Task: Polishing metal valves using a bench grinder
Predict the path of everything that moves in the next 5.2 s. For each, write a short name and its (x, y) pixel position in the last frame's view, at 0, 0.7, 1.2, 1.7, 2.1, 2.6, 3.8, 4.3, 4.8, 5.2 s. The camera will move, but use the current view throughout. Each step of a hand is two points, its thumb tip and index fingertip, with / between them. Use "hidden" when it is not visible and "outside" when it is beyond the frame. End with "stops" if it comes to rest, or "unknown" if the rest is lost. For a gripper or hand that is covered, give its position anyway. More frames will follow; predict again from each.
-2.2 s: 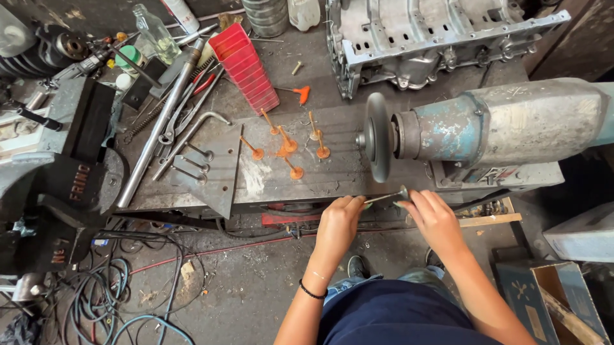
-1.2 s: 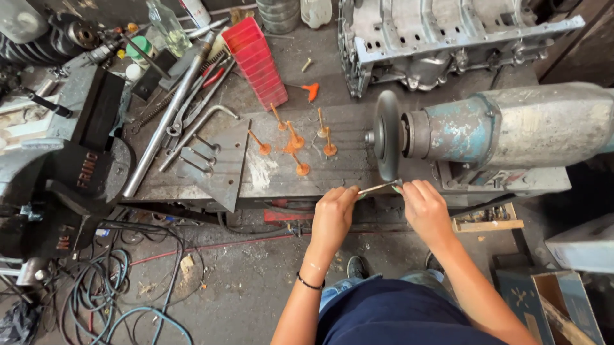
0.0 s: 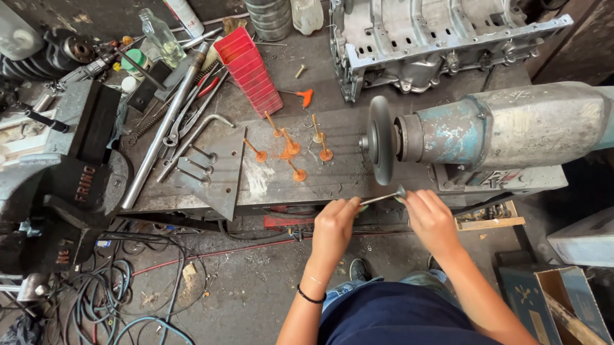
polished steel engine valve: (384, 197) (389, 197) (383, 188) (382, 199) (397, 203) (385, 188) (381, 193) (377, 190) (385, 199) (406, 211)
left hand: (359, 208)/(359, 202) (369, 207)/(367, 205) (363, 199)/(360, 196) (361, 209)/(359, 209) (367, 214)/(372, 207) (358, 199)/(360, 193) (353, 209)/(355, 201) (351, 204)/(353, 198) (354, 214)/(358, 205) (398, 238)/(406, 251)
right hand: (400, 198)/(401, 198) (404, 195)/(405, 184) (401, 190)/(408, 197) (400, 198)/(405, 202) (412, 201)/(415, 190) (402, 188)/(411, 194) (365, 196)/(353, 193) (361, 192)/(352, 191) (363, 199)/(354, 195) (402, 225)/(386, 224)

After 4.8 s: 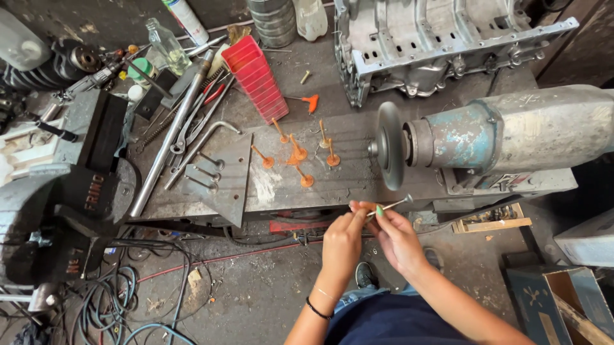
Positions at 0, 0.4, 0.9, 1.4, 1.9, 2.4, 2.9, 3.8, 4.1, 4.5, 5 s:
polished steel engine valve: (393, 205) (414, 217) (400, 206) (387, 204) (406, 221) (396, 206) (398, 201) (398, 204) (402, 203) (404, 208) (400, 198)
left hand: (362, 220)/(366, 212) (408, 244)/(416, 258) (385, 238)/(387, 244) (365, 226)/(363, 232) (383, 261)/(377, 258) (404, 220)/(410, 210) (406, 212)/(414, 206) (409, 214)/(420, 223) (411, 212)/(420, 225) (410, 221)/(413, 235) (404, 208)/(409, 222)
right hand: (372, 206)/(363, 202) (411, 231)/(395, 230) (394, 221)/(386, 226) (378, 212)/(369, 213) (400, 233)/(393, 237) (406, 227)/(396, 220) (402, 225)/(393, 215) (405, 231)/(396, 225) (407, 229)/(400, 213) (413, 239)/(406, 225) (403, 233)/(394, 224)

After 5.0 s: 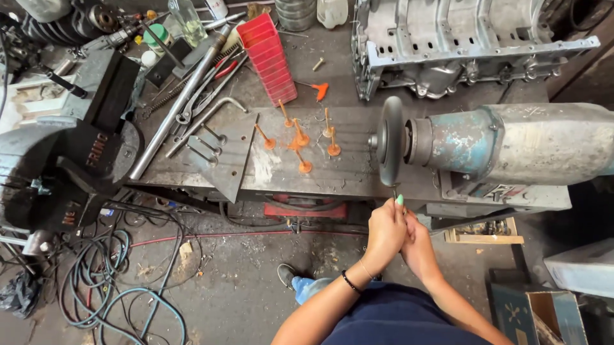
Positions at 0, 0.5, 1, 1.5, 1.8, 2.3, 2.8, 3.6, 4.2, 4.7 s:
polished steel engine valve: (395, 192) (395, 192) (397, 209) (389, 200) (390, 195) (401, 193) (388, 200) (389, 193) (391, 199) (391, 193)
left hand: (397, 201)/(400, 216) (397, 201)/(402, 215) (401, 215)/(398, 232) (399, 206)/(403, 207) (398, 202)/(403, 205) (408, 200)/(414, 205) (397, 209)/(400, 210) (398, 201)/(404, 206) (399, 205)/(406, 209) (399, 200)/(407, 208)

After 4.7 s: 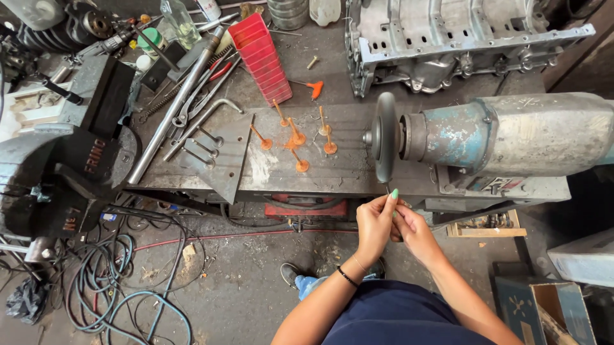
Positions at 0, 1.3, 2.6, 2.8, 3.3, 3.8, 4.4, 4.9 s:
polished steel engine valve: (388, 189) (385, 191) (407, 222) (403, 214) (405, 211) (377, 213) (258, 155) (247, 146)
left hand: (396, 196)/(403, 204) (398, 198)/(405, 209) (400, 231)/(399, 221) (380, 221)/(380, 213) (365, 210)/(368, 206) (350, 207)/(353, 205) (246, 154)/(245, 148) (240, 151)/(238, 145)
right hand: (391, 213)/(382, 206) (391, 216)/(384, 220) (416, 234)/(414, 216) (428, 223)/(429, 213) (424, 219)/(434, 204) (403, 224)/(409, 229) (261, 168)/(258, 162) (248, 158)/(242, 155)

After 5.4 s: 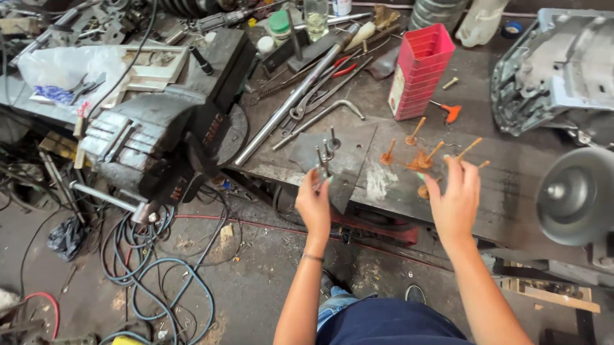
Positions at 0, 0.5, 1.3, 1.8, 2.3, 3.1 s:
rusty orange engine valve: (429, 188) (430, 198) (439, 223) (505, 269) (538, 277) (581, 253)
left hand: (328, 181)/(316, 171) (369, 218)/(365, 206) (417, 240)/(414, 223) (519, 283)/(525, 273) (545, 291)/(547, 278) (531, 235)/(521, 250)
right hand: (426, 177)/(447, 160) (446, 216)/(441, 207) (452, 247)/(447, 249) (500, 292)/(482, 286) (534, 306)/(516, 302) (594, 258)/(586, 263)

